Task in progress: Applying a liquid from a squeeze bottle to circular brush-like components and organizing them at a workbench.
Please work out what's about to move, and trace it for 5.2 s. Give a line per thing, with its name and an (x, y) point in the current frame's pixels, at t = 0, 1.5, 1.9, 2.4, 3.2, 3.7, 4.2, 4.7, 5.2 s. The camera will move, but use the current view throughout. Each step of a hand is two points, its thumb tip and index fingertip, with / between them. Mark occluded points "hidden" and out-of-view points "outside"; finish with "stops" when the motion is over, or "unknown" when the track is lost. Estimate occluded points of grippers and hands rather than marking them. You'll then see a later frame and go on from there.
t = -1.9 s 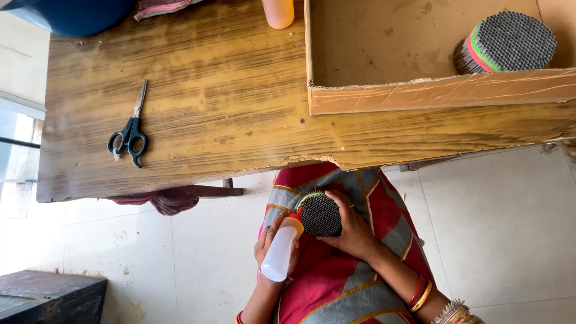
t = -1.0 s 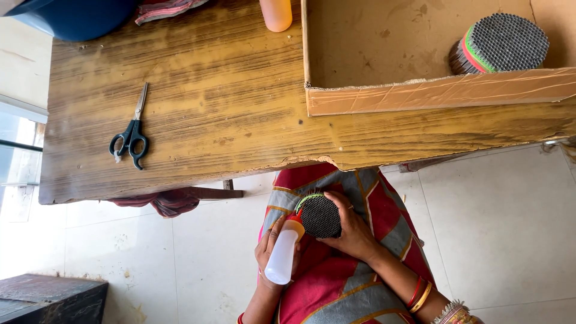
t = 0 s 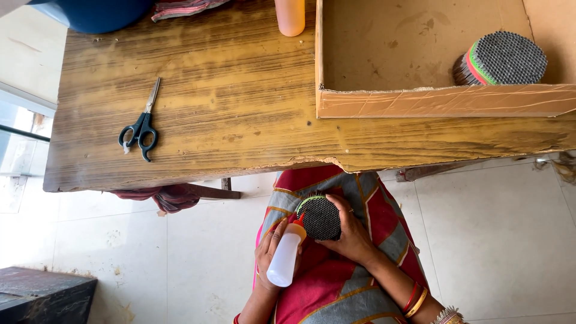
translucent squeeze bottle with red nozzle: (286, 255) (285, 259) (286, 259) (286, 260) (288, 262) stops
left hand: (300, 243)/(289, 225) (302, 247)/(291, 231) (301, 248)/(290, 230) (302, 249)/(288, 228) (302, 251)/(288, 225) (303, 254)/(289, 226) stops

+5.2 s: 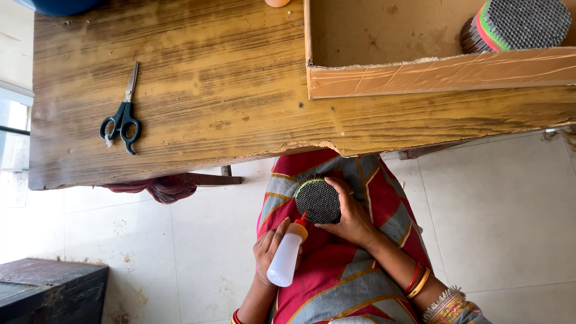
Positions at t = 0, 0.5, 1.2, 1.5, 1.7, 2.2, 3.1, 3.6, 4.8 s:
translucent squeeze bottle with red nozzle: (287, 254) (292, 257) (327, 261) (340, 263) (298, 257) (290, 259) (295, 267) stops
round brush-like bundle with green band: (318, 201) (323, 203) (359, 229) (372, 239) (328, 216) (322, 211) stops
left hand: (302, 242)/(286, 217) (307, 246)/(290, 221) (402, 300)/(407, 287) (353, 266)/(349, 235) (313, 247)/(303, 224) (306, 248)/(297, 229) (310, 252)/(294, 229) stops
right hand: (316, 226)/(328, 178) (320, 228)/(333, 181) (390, 276)/(430, 248) (360, 257)/(389, 221) (323, 237)/(341, 194) (318, 234)/(332, 188) stops

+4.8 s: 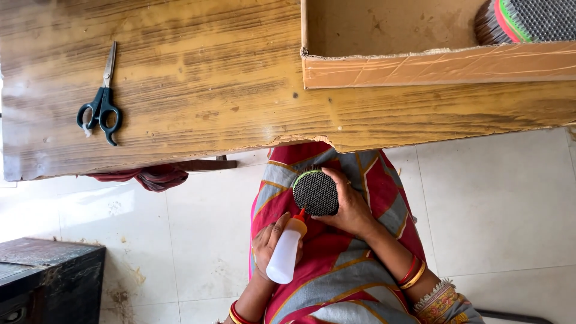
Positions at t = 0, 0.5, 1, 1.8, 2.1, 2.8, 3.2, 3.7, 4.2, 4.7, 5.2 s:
translucent squeeze bottle with red nozzle: (285, 250) (285, 251) (287, 253) (288, 256) (287, 256) (243, 240) (141, 127) outside outside outside outside
round brush-like bundle with green band: (316, 192) (316, 191) (317, 192) (316, 192) (317, 191) (322, 196) (248, 141) outside stops
left hand: (300, 237)/(286, 212) (301, 239)/(287, 213) (302, 240)/(288, 214) (304, 243)/(290, 217) (303, 243)/(289, 218) (258, 234)/(261, 208) (143, 117)/(177, 106) outside outside outside outside
right hand: (312, 218)/(326, 167) (313, 218)/(326, 167) (313, 218)/(327, 167) (313, 218)/(327, 167) (313, 218)/(328, 166) (313, 221)/(334, 162) (263, 171)/(280, 98) outside outside outside outside

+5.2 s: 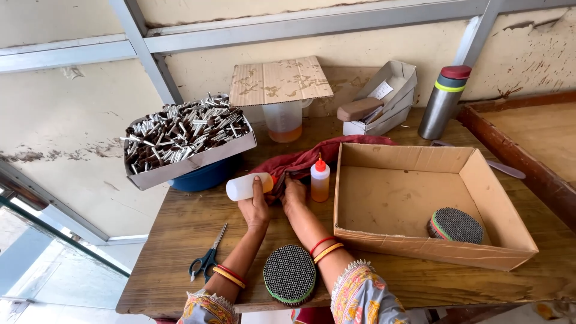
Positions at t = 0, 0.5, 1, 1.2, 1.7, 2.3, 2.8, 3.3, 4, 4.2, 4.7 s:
translucent squeeze bottle with red nozzle: (250, 185) (176, 269) outside outside outside outside outside outside outside outside outside
round brush-like bundle with green band: (290, 274) (290, 274) outside outside outside outside outside outside stops
red cloth rag: (308, 159) (265, 254) stops
left hand: (256, 177)/(261, 180) (172, 261)/(207, 248) outside outside outside outside outside outside outside outside outside
right hand: (287, 171)/(283, 174) (280, 224)/(287, 187) outside outside outside outside outside outside outside stops

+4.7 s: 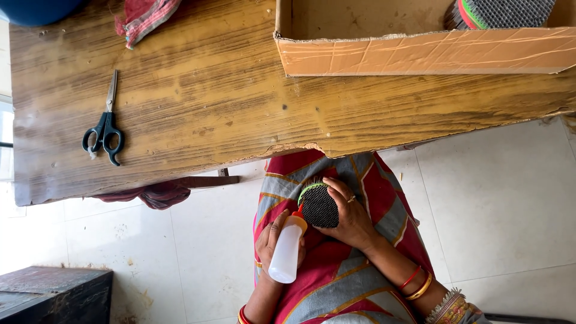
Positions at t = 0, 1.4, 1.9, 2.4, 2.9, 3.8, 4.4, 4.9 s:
left hand: (303, 233)/(286, 212) (305, 234)/(289, 214) (303, 233)/(291, 215) (302, 237)/(288, 216) stops

